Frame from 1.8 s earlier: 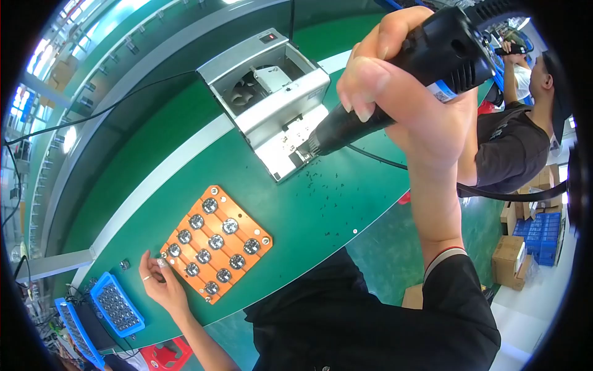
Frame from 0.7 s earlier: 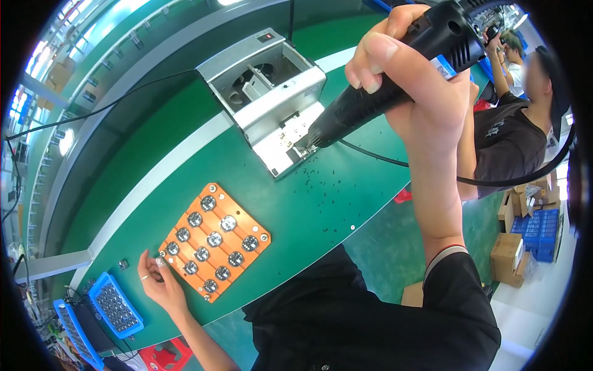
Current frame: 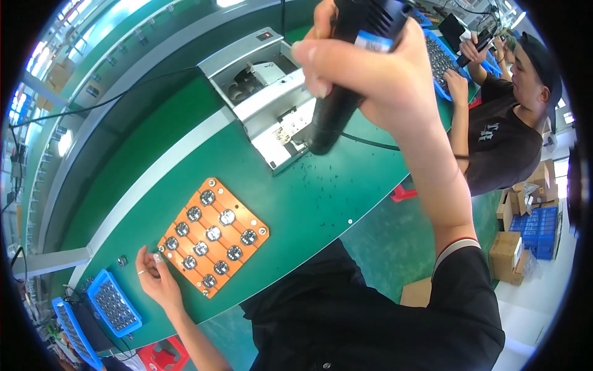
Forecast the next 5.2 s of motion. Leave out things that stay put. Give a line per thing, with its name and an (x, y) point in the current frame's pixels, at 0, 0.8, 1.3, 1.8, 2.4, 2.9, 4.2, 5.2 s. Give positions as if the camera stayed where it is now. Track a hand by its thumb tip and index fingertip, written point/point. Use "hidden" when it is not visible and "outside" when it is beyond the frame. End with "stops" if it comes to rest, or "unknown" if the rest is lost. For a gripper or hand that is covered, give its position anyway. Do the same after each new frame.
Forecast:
black electric screwdriver: (354, 63) (173, 220) (148, 256) (148, 260) (148, 267) (141, 279) (331, 179) (408, 87)
left hand: (155, 258)/(144, 248) (168, 264)/(163, 253) (195, 289)/(190, 277) (203, 284)/(196, 268) (201, 282)/(196, 269) (197, 278)/(192, 268) (192, 274)/(192, 269) (187, 275)/(188, 268)
right hand: (293, 52)/(317, 38) (140, 205)/(156, 165) (117, 271)/(132, 236) (126, 274)/(134, 245) (135, 295)/(133, 263) (140, 315)/(130, 285) (446, 336)/(496, 154) (377, 74)/(401, 54)

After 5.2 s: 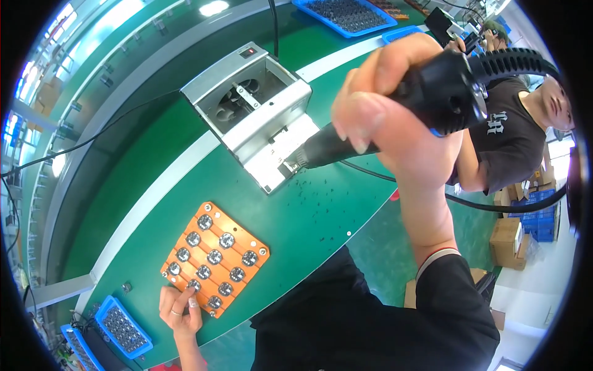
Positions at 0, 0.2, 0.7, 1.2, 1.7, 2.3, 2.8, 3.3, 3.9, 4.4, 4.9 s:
black electric screwdriver: (394, 113) (341, 92) (396, 103) (388, 104) (381, 111) (388, 108) (377, 108) (346, 138) (154, 307) (160, 308) (160, 326)
right hand: (359, 101)/(385, 75) (287, 118)/(312, 96) (389, 64)/(393, 45) (360, 82)/(373, 56) (335, 93)/(356, 67) (333, 84)/(373, 58) (319, 88)/(351, 66) (372, 77)/(369, 63) (146, 328)/(147, 302) (147, 327)/(149, 303) (169, 357)/(153, 341)

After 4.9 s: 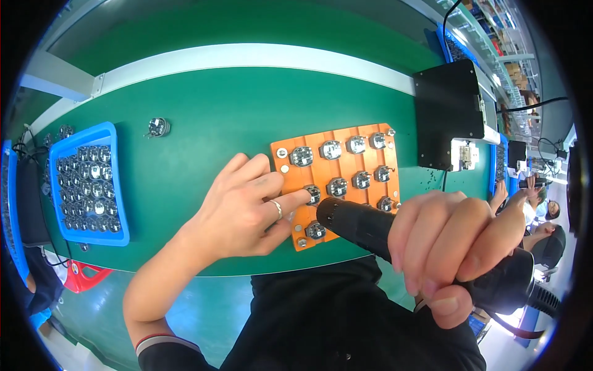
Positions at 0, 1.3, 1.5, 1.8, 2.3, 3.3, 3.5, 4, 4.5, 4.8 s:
black electric screwdriver: (422, 246) (481, 290) (513, 273) (511, 254) (514, 240) (534, 202) (534, 193) (534, 198) (543, 199) (545, 200)
left hand: (276, 212)/(303, 199) (277, 209)/(303, 197) (277, 218)/(302, 205) (293, 249)/(311, 236) (287, 246)/(303, 231) (269, 242)/(279, 231) stops
right hand: (424, 308)/(477, 266) (451, 351)/(498, 295) (493, 323)/(526, 281) (505, 277)/(528, 253) (522, 258)/(531, 239) (537, 195)/(545, 190) (535, 179)/(541, 174) (542, 189)/(545, 184) (541, 196)/(550, 198) (541, 196)/(550, 196)

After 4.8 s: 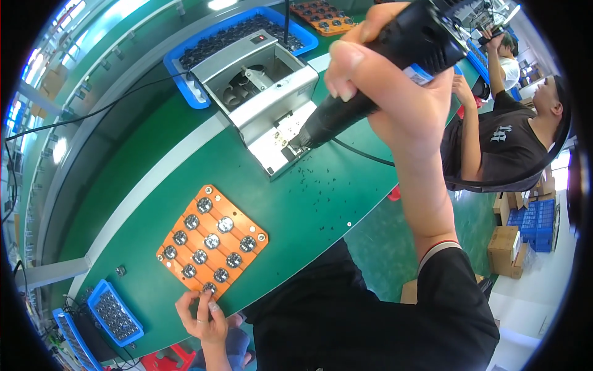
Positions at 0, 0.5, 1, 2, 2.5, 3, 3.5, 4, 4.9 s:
black electric screwdriver: (385, 76) (348, 124) (263, 208) (407, 93) (392, 86) (380, 91) (279, 243) (181, 303) (169, 332)
left hand: (209, 304)/(206, 294) (213, 301)/(209, 291) (219, 300)/(215, 290) (206, 305)/(206, 295) (205, 306)/(204, 297) (205, 301)/(205, 292) (218, 300)/(213, 289) stops
right hand: (355, 88)/(396, 49) (347, 68)/(347, 49) (273, 147)/(272, 127) (437, 53)/(434, 40) (400, 75)/(401, 42) (376, 44)/(378, 28) (323, 236)/(329, 179) (178, 324)/(182, 290) (184, 343)/(158, 327)

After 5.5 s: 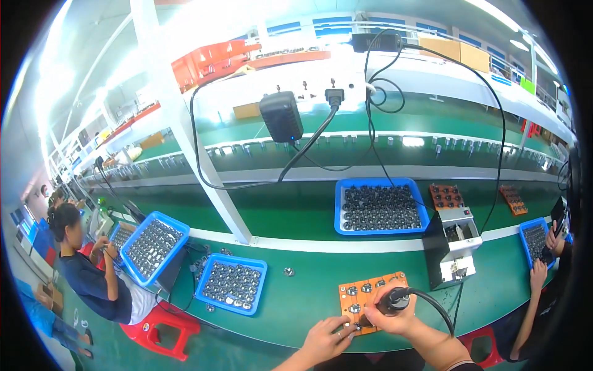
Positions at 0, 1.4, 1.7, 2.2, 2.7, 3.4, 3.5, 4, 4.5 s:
black electric screwdriver: (389, 304) (509, 250) (509, 248) (503, 256) (467, 289) (377, 309) (375, 310) (362, 324) (363, 326)
left hand: (351, 336)/(355, 327) (335, 332)/(339, 328) (333, 335)/(338, 330) (330, 336)/(337, 330) (335, 336)/(342, 328) (338, 337)/(343, 328) (339, 338)/(343, 328) (339, 340)/(345, 329) (338, 344)/(346, 331)
right hand: (366, 312)/(378, 301) (511, 253)/(514, 239) (507, 251)/(514, 240) (501, 243)/(507, 237) (491, 265)/(491, 258) (382, 308)/(401, 293) (378, 312)/(398, 296) (352, 344)/(371, 323) (345, 344)/(363, 333)

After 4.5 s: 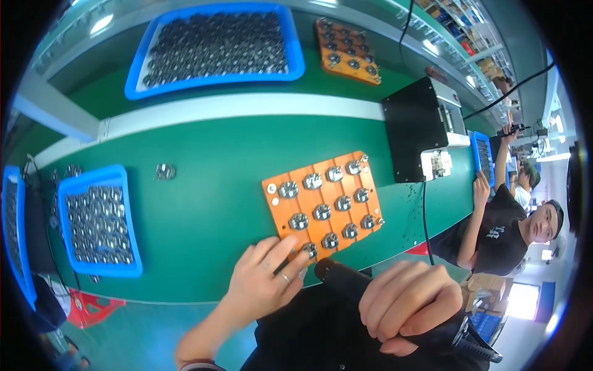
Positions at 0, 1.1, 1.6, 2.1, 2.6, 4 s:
black electric screwdriver: (394, 304) (405, 236) (393, 234) (413, 241) (418, 257) (426, 263)
orange fixture plate with round parts: (323, 207) (322, 206) (325, 207) (311, 203) (323, 52) (343, 41)
left hand: (294, 275)/(305, 257) (280, 252)/(255, 221) (254, 247)/(235, 220) (268, 218)/(269, 200) (299, 54)/(293, 48) (339, 101)/(341, 98)
right hand: (376, 345)/(409, 326) (388, 257)/(391, 215) (380, 252)/(376, 209) (399, 259)/(399, 219) (405, 272)/(404, 238) (410, 279)/(414, 269)

